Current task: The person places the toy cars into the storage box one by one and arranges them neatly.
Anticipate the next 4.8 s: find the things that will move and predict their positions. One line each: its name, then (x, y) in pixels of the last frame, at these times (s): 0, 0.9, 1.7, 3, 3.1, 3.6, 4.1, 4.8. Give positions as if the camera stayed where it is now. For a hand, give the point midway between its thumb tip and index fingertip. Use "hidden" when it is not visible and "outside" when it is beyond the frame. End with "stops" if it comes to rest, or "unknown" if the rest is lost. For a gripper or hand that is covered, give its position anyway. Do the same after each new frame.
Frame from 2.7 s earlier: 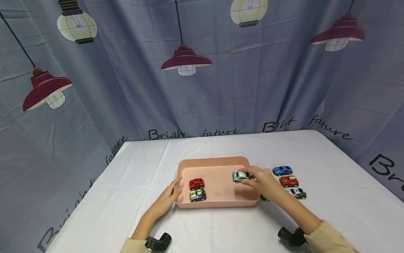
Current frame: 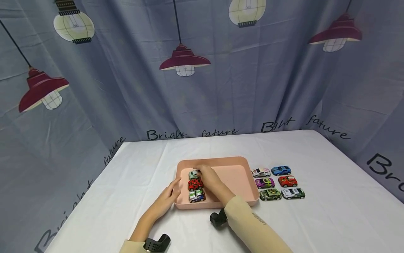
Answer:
right hand: (200, 171) (206, 169) (221, 172) (250, 186) (253, 186) (271, 192) (288, 187) (294, 193)

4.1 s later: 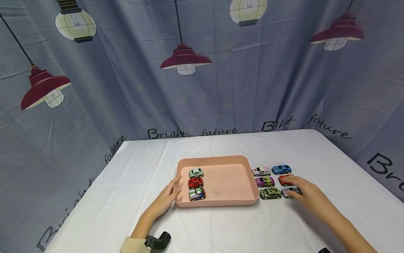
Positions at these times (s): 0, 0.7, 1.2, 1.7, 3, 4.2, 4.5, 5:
white and dark green toy car: (293, 192) (293, 191) (293, 190) (293, 187) (247, 181) (217, 191) stops
right hand: (288, 186) (294, 192) (295, 191) (293, 187) (250, 181) (220, 191) stops

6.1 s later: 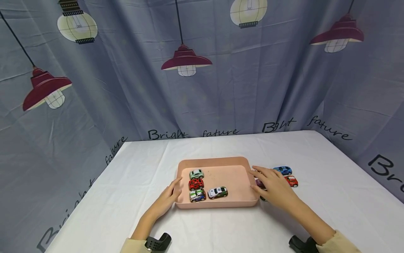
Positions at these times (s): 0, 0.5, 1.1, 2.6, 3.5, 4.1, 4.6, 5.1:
orange-red toy car: (290, 181) (289, 182) (288, 182) (271, 171) (222, 173) (214, 181) stops
right hand: (255, 178) (281, 175) (291, 182) (272, 172) (224, 172) (216, 179) (218, 177) (226, 172)

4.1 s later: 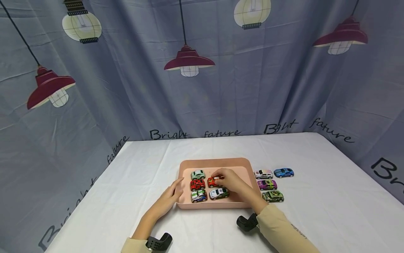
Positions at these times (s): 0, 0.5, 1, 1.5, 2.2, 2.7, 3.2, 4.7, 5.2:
blue toy car: (284, 173) (284, 173) (284, 173) (284, 173) (284, 173) (284, 173) (284, 172) (261, 168) (236, 168)
right hand: (218, 179) (220, 177) (228, 173) (248, 171) (281, 168) (289, 169) (288, 173) (266, 168) (241, 168)

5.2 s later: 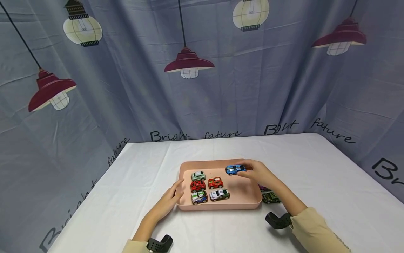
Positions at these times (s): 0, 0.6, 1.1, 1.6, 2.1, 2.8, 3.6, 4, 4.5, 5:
blue toy car: (236, 169) (221, 169) (217, 172) stops
right hand: (241, 169) (225, 169) (221, 172) (221, 171) (224, 167) (232, 161) (256, 169) (272, 179) (276, 194) (277, 198)

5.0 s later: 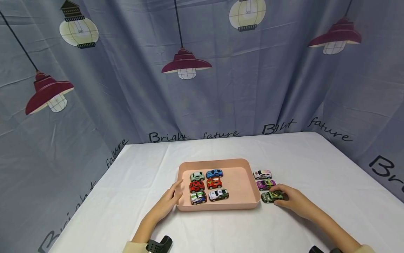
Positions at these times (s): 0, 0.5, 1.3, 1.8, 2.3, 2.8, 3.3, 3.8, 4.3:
green camouflage toy car: (274, 197) (274, 192) (252, 184) (241, 191) stops
right hand: (275, 197) (276, 192) (255, 184) (245, 191) (246, 193) (248, 186) (262, 174) (267, 183) (268, 185)

